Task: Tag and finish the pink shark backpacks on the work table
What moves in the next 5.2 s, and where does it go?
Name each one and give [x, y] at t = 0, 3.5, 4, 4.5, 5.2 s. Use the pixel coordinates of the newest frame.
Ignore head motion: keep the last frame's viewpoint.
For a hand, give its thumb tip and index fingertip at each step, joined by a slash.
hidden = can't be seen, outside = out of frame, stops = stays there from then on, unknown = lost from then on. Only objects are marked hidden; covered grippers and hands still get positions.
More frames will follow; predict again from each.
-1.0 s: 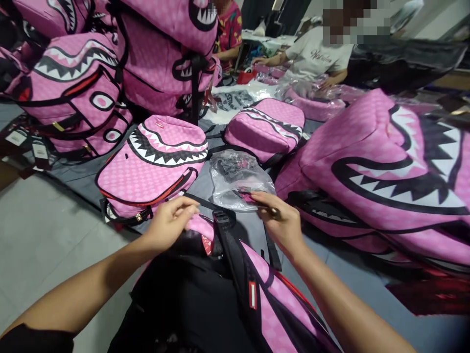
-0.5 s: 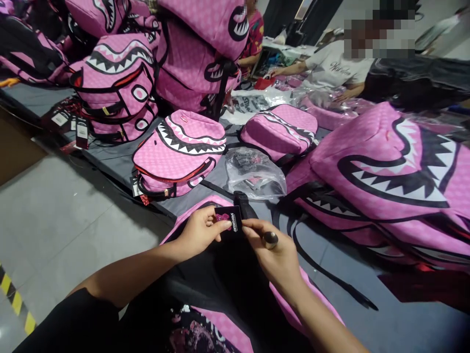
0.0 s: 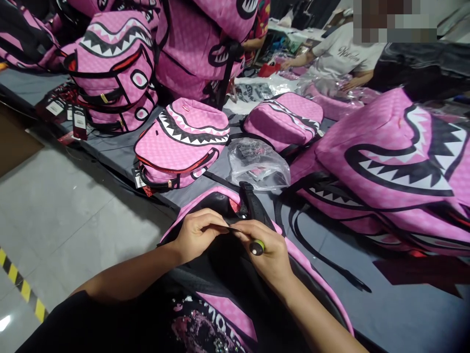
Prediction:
pink shark backpack: [182, 140] [182, 140] [184, 143] [228, 241] [233, 235]
green pen-shaped tool: [257, 247] hidden hidden [322, 252] [254, 278]
left hand: [225, 227]/[230, 230] [361, 156]/[364, 132] [192, 157]/[187, 158] unknown

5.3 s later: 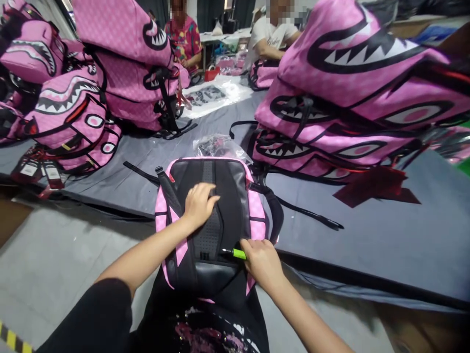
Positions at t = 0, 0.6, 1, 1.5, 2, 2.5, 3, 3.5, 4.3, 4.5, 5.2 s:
pink shark backpack: [211, 224] [221, 215] [220, 209] [219, 202] [215, 200] [214, 199] [216, 206] [219, 209] [227, 241] [228, 238] [224, 232]
green pen-shaped tool: [237, 253] [265, 229] [266, 218] [279, 214] [268, 212] [269, 209] [269, 211] [327, 254] [234, 242] [237, 239] [239, 217]
left hand: [215, 200]/[215, 194] [126, 191]/[111, 175] [242, 209]/[244, 195] [240, 209]/[235, 204] [241, 203]/[235, 206] [241, 203]/[234, 206] [243, 204]/[235, 206] [259, 248]/[239, 229] [215, 206]/[225, 178] [217, 207]/[227, 179] [218, 204]/[230, 180]
right hand: [253, 254]/[245, 252] [258, 226]/[260, 216] [270, 210]/[262, 202] [262, 206]/[258, 209] [251, 204]/[250, 209] [250, 203]/[250, 209] [250, 205]/[250, 210] [282, 245]/[286, 210] [225, 233]/[218, 225] [225, 237]/[220, 225] [228, 219]/[225, 212]

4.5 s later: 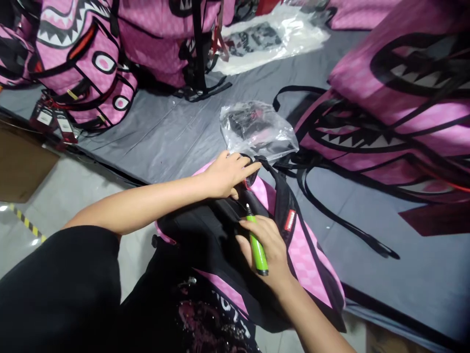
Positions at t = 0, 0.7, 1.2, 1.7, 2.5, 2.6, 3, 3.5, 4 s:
pink shark backpack: [246, 240] [240, 230] [235, 227] [237, 225] [236, 224] [238, 224] [245, 232] [252, 244] [252, 240]
green pen-shaped tool: [257, 245] [266, 218] [259, 211] [257, 210] [259, 210] [260, 209] [251, 211] [247, 218] [228, 211]
left hand: [238, 195]/[260, 164] [239, 192]/[264, 165] [236, 190]/[253, 162] [239, 191]/[255, 163] [239, 191]/[258, 164] [238, 191]/[257, 164] [217, 197]/[247, 160] [210, 186]/[244, 164] [203, 182]/[237, 159]
right hand: [241, 235]/[240, 224] [251, 217]/[247, 206] [249, 210]/[241, 204] [251, 210]/[238, 205] [250, 210]/[238, 204] [250, 209]/[238, 204] [242, 209]/[233, 200] [240, 219]/[229, 208] [224, 210]/[215, 202]

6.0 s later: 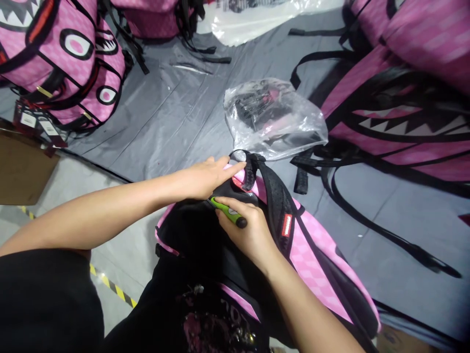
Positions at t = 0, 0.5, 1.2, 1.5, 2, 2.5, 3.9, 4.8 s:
pink shark backpack: [261, 250] [257, 252] [241, 223] [242, 226] [239, 240] [240, 249] [228, 242] [233, 240]
green pen-shaped tool: [228, 212] [233, 213] [259, 172] [267, 158] [279, 139] [291, 165] [234, 209] hidden
left hand: [212, 187]/[245, 164] [211, 187]/[245, 164] [228, 190]/[245, 165] [220, 190]/[246, 164] [212, 189]/[242, 165] [242, 175]/[247, 157] [198, 211]/[190, 188] [189, 204]/[185, 191]
right hand: [221, 212]/[215, 203] [224, 213]/[218, 208] [274, 133]/[268, 131] [277, 132]/[278, 131] [279, 138]/[280, 143] [294, 156]/[277, 154] [241, 211]/[232, 213] [256, 227]/[245, 225]

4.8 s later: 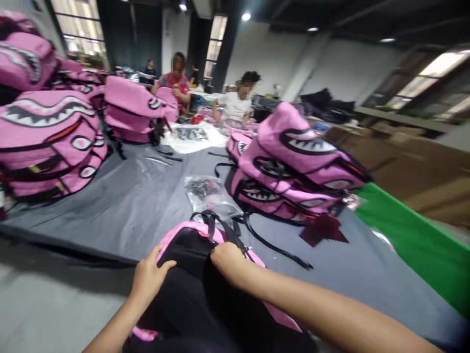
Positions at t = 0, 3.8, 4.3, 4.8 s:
pink shark backpack: [209, 284] hidden hidden [276, 142]
pink shark backpack: [48, 129] [95, 171] [157, 133] [200, 265]
left hand: [171, 259]/[164, 248] [114, 225]/[100, 207] [84, 91]/[93, 118] unknown

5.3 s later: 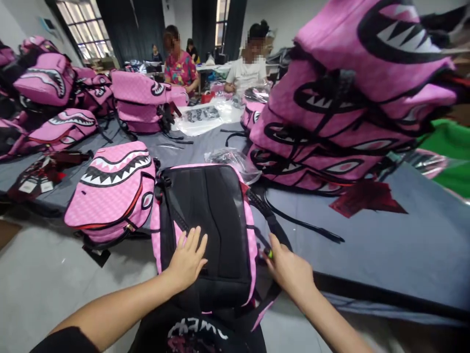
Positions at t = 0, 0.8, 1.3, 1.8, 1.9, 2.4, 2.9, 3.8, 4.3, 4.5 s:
pink shark backpack: [206, 235] [207, 217] [201, 213] [199, 211] [201, 212] [198, 211] [199, 211] [200, 206] [228, 258] [226, 257]
green pen-shaped tool: [269, 254] [283, 246] [274, 223] [264, 223] [266, 224] [262, 219] [263, 219] [249, 231] [242, 255] [238, 262]
left hand: [208, 254]/[209, 235] [231, 217]/[228, 200] [234, 220]/[230, 219] [235, 220]/[230, 218] [234, 220]/[230, 218] [233, 219]/[229, 218] [233, 218]/[229, 218] [234, 215]/[227, 211] [219, 221]/[230, 195] [219, 223]/[233, 188]
right hand: [266, 253]/[264, 241] [275, 231]/[266, 226] [251, 215]/[252, 221] [244, 217]/[246, 220] [243, 217]/[246, 220] [242, 214]/[244, 219] [242, 213]/[244, 219] [238, 229]/[239, 211] [233, 241]/[223, 234] [231, 247]/[223, 244]

